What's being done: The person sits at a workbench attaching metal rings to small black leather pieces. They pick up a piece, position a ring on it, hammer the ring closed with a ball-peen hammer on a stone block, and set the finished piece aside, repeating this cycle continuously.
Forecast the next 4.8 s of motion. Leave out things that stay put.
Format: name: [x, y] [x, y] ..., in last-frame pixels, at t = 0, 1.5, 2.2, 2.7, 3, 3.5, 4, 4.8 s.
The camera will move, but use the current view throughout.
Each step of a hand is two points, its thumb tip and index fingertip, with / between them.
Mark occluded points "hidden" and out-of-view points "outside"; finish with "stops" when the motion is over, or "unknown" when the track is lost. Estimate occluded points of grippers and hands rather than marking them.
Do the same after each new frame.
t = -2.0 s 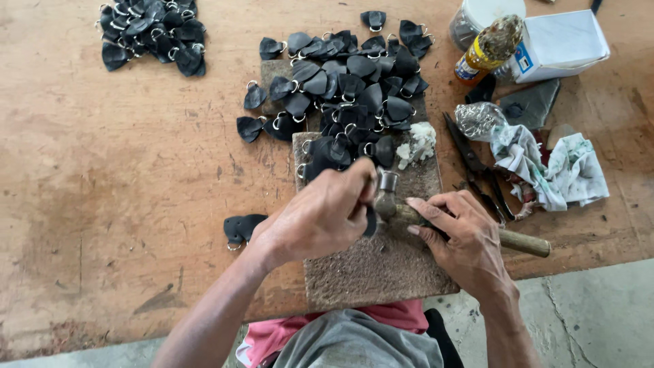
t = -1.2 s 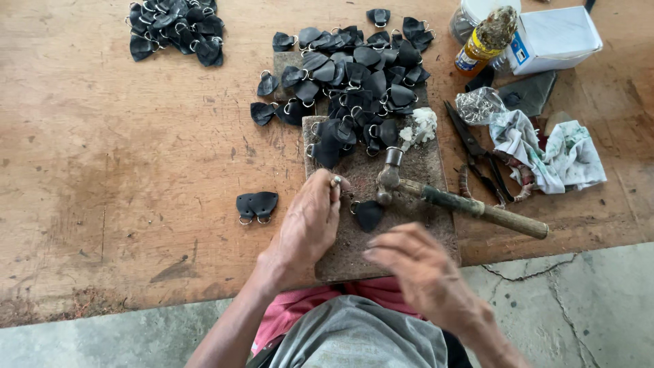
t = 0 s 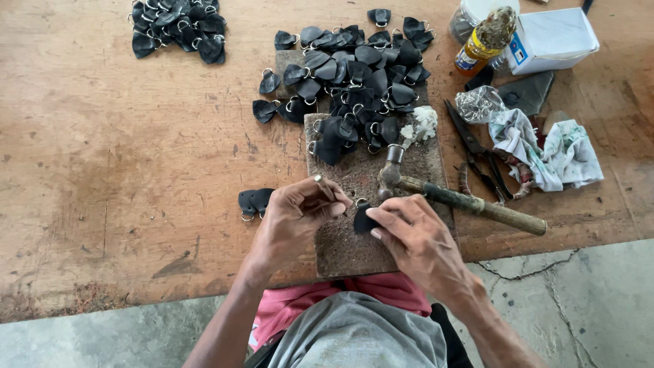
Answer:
ball-peen hammer: [443, 195] [594, 240] [480, 221] [502, 228] [525, 229] [428, 222] [513, 217] [521, 230]
thin metal punch: [329, 190] [371, 215] [347, 181] [356, 199] [360, 201] [366, 211] [383, 193] [382, 199]
left hand: [343, 211]/[342, 203] [361, 222]/[371, 213] [364, 198]/[356, 195] [362, 213]/[357, 208] [364, 214]/[364, 212] [363, 217]/[366, 214] [389, 208]/[383, 209] [387, 211]/[381, 208]
right hand: [375, 232]/[366, 213] [584, 253]/[573, 230] [459, 237]/[453, 195] [481, 240]/[479, 221] [501, 245]/[493, 217] [423, 243]/[431, 234] [488, 229]/[490, 185] [493, 240]/[495, 238]

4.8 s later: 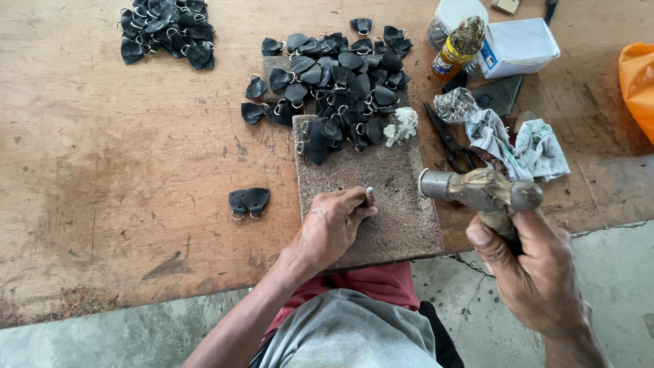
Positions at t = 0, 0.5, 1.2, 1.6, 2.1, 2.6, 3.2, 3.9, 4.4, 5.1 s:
ball-peen hammer: [497, 219] [460, 219] [424, 187] [424, 187] [424, 187] [424, 187] [424, 187] [429, 182] [551, 201] [445, 194]
thin metal punch: [369, 197] [376, 209] [298, 211] [303, 216] [328, 196] [349, 185] [361, 191] [365, 197] [375, 197] [374, 197]
left hand: [374, 209]/[368, 206] [367, 214]/[378, 207] [316, 228]/[307, 232] [314, 236]/[310, 241] [340, 213]/[342, 204] [359, 202]/[351, 197] [368, 206]/[359, 201] [362, 210]/[361, 205] [367, 209]/[371, 199] [368, 201]/[369, 197]
right hand: [472, 230]/[474, 229] [464, 222]/[461, 231] [390, 204]/[359, 191] [374, 233]/[371, 199] [371, 251]/[373, 226] [371, 252]/[366, 230] [373, 261]/[364, 238] [404, 178]/[406, 171] [501, 205]/[491, 214] [431, 205]/[436, 198]

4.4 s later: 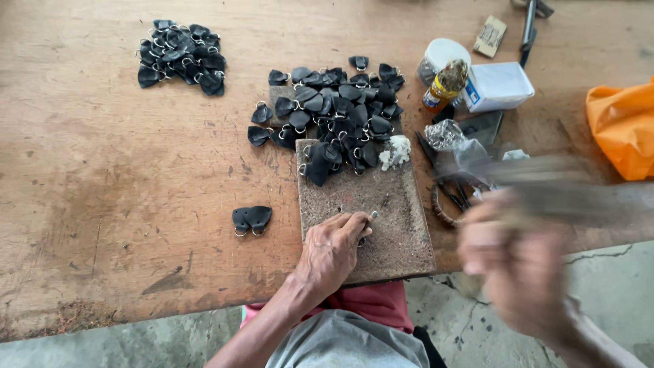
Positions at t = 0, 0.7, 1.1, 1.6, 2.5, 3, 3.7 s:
ball-peen hammer: [531, 220] [437, 215] [443, 202] [606, 276] [421, 217] [568, 224] [426, 225]
thin metal punch: [371, 219] [370, 218] [318, 196] [360, 213] [317, 200] [359, 217] [322, 207]
black leather piece with metal ring: [364, 236] [364, 236] [341, 205] [363, 223] [344, 209] [361, 227] [347, 214]
left hand: [363, 230]/[367, 220] [364, 223]/[365, 219] [317, 193]/[324, 194] [356, 228]/[359, 217] [321, 200]/[327, 199] [349, 231]/[356, 215] [318, 201]/[325, 200]
right hand: [489, 224]/[480, 234] [424, 227]/[428, 221] [431, 218]/[432, 196] [607, 268]/[604, 267] [410, 226]/[409, 199] [540, 246]/[510, 257] [410, 232]/[407, 197]

